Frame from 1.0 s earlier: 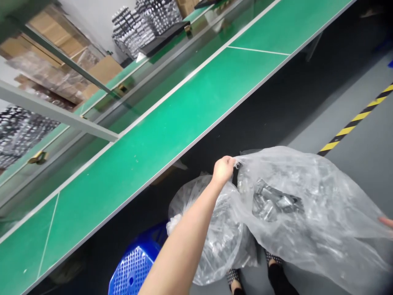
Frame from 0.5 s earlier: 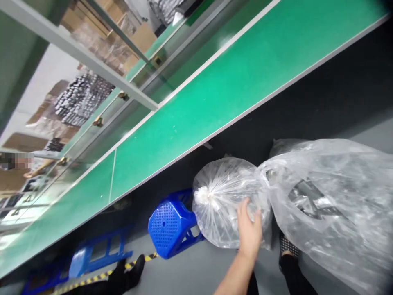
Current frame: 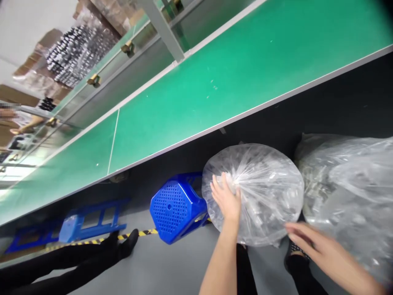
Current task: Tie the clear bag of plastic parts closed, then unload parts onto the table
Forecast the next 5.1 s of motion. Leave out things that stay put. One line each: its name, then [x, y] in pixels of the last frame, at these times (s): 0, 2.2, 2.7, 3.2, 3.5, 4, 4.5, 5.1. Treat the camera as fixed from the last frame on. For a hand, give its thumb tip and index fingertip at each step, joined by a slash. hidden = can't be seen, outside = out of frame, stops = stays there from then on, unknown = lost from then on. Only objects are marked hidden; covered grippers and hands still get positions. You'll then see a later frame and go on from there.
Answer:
round gathered clear bag of plastic parts: [253, 194] [240, 190] [243, 191] stops
thin white plastic tie strip: hidden [235, 204] [235, 204] [231, 206] [231, 203] [236, 192] [244, 204] [243, 195]
left hand: [235, 192]/[226, 177] [217, 198]/[217, 193] [235, 202]/[233, 206] [229, 199]/[229, 205] [232, 202]/[235, 204] [235, 200]/[241, 201] [244, 221]/[254, 226] [243, 197]/[240, 197]

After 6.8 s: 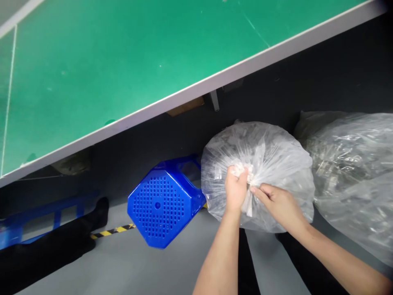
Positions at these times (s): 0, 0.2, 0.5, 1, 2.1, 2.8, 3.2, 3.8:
thin white plastic tie strip: [251, 193] [251, 195] [252, 199] [261, 189] [269, 199] [253, 178] [253, 190] [265, 220]
left hand: [245, 169]/[243, 171] [243, 169]/[242, 171] [239, 168]/[240, 171] [232, 163]/[232, 165] [238, 167]/[237, 172] [239, 163]/[238, 167] [239, 163]/[237, 168] [232, 163]/[233, 168]
right hand: [255, 189]/[272, 201] [254, 190]/[272, 202] [255, 201]/[270, 213] [282, 196]/[282, 194] [268, 174]/[269, 173] [259, 177]/[260, 182] [259, 196]/[264, 203] [254, 185]/[261, 186]

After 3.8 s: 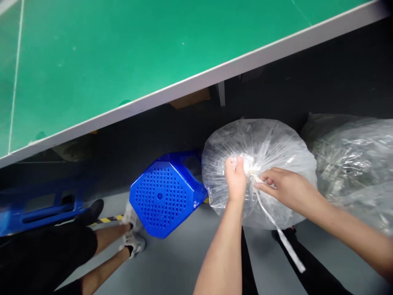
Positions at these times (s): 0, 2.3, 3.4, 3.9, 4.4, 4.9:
round gathered clear bag of plastic parts: [259, 173] [263, 185] [267, 180] [268, 179] stops
thin white plastic tie strip: [270, 217] [255, 186] [253, 196] [262, 204] [262, 201] [257, 197]
left hand: [239, 159]/[239, 164] [237, 179]/[237, 183] [243, 181]/[239, 184] [256, 192]/[239, 170] [247, 170]/[243, 170] [248, 169]/[245, 169]
right hand: [261, 182]/[267, 183] [274, 184]/[267, 182] [255, 187]/[257, 194] [275, 212]/[279, 226] [289, 211]/[281, 202] [256, 194]/[265, 199]

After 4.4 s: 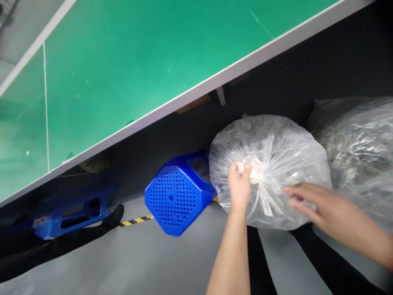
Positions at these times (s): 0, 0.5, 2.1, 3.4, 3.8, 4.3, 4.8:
round gathered clear bag of plastic parts: [270, 172] [268, 172] [270, 169] [267, 169] [268, 170] [262, 169] [259, 171]
thin white plastic tie strip: [265, 195] [261, 192] [267, 196] [287, 220] [262, 214] [257, 210] [262, 208]
left hand: [249, 167]/[245, 167] [249, 165]/[246, 166] [244, 172]/[241, 170] [243, 166]/[242, 167] [245, 164]/[246, 165] [243, 158]/[244, 160] [244, 160]/[243, 160]
right hand: [291, 203]/[284, 195] [259, 189]/[268, 194] [270, 183]/[264, 187] [320, 209]/[313, 200] [264, 184]/[271, 188] [288, 204]/[278, 190] [259, 178]/[268, 183]

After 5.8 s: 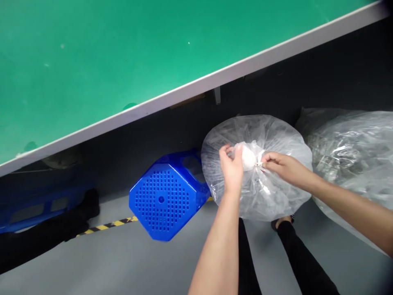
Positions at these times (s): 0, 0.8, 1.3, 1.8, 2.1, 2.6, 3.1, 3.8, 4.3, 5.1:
round gathered clear bag of plastic parts: [256, 167] [262, 165] [244, 156] [257, 171] [259, 175] stops
thin white plastic tie strip: [260, 169] [271, 182] [250, 153] [240, 157] [251, 181] [251, 170] [249, 175] [247, 172] [253, 169] [255, 172]
left hand: [237, 150]/[230, 147] [256, 166]/[258, 159] [251, 156]/[244, 157] [239, 157]/[242, 163] [245, 163]/[244, 165] [248, 168]/[243, 163] [247, 168]/[240, 165] [237, 172]/[236, 163] [250, 173]/[252, 171] [250, 175]/[252, 174]
right hand: [263, 165]/[263, 168] [269, 162]/[264, 163] [264, 154]/[262, 151] [295, 148]/[294, 137] [266, 168]/[261, 159] [263, 156]/[260, 158] [270, 175]/[262, 174] [253, 169]/[253, 168] [256, 165]/[256, 167] [257, 171]/[257, 174]

